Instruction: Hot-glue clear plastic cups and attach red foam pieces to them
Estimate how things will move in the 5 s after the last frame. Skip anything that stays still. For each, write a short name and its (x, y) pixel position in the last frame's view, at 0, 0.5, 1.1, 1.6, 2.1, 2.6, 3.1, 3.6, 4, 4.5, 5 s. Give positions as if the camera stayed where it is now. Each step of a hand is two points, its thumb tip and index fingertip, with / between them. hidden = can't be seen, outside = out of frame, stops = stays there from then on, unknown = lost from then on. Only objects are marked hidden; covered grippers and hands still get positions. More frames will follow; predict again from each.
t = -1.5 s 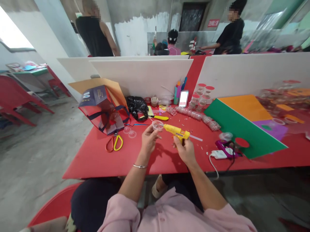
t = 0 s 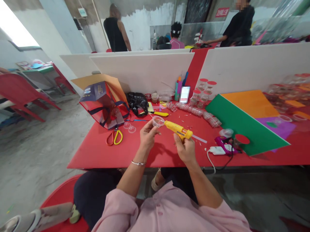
yellow hot glue gun: (179, 130) (176, 133) (176, 134) (178, 132) (173, 133) (176, 132) (177, 131) (172, 134) stops
right hand: (174, 136)/(175, 142) (173, 137)/(173, 141) (173, 137)/(173, 141) (174, 137)/(175, 143) (170, 137)/(170, 137) (171, 137)/(171, 139) (173, 136)/(175, 142) (170, 138)/(170, 138) (171, 137)/(172, 142) (172, 136)/(172, 141) (170, 137)/(170, 139)

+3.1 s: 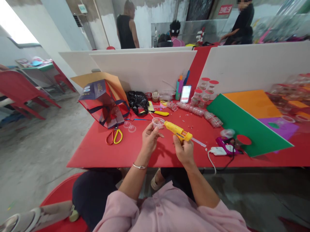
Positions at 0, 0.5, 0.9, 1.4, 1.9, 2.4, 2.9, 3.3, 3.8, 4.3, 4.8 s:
left hand: (160, 128)/(158, 121) (159, 127)/(152, 123) (158, 127)/(153, 123) (157, 127)/(155, 122) (158, 127)/(154, 122) (158, 128)/(154, 121) (160, 129)/(151, 123) (158, 129)/(152, 124) (158, 129)/(153, 124) (157, 128)/(152, 122) (159, 129)/(153, 125)
right hand: (174, 136)/(176, 142) (171, 138)/(171, 138) (172, 137)/(173, 142) (173, 136)/(173, 141) (171, 137)/(171, 139) (172, 138)/(171, 141) (173, 137)/(174, 142) (171, 139)/(171, 142) (172, 140)/(171, 144) (174, 137)/(175, 143) (171, 139)/(171, 142)

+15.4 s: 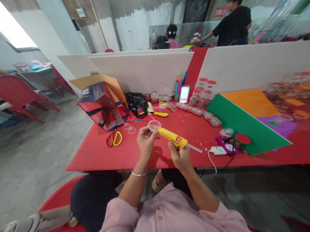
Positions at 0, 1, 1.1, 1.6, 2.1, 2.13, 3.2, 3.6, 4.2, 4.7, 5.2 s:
yellow hot glue gun: (173, 138) (171, 140) (175, 137) (174, 139) (179, 136) (178, 137) (174, 138) (175, 137) (174, 138) (178, 137) (178, 137)

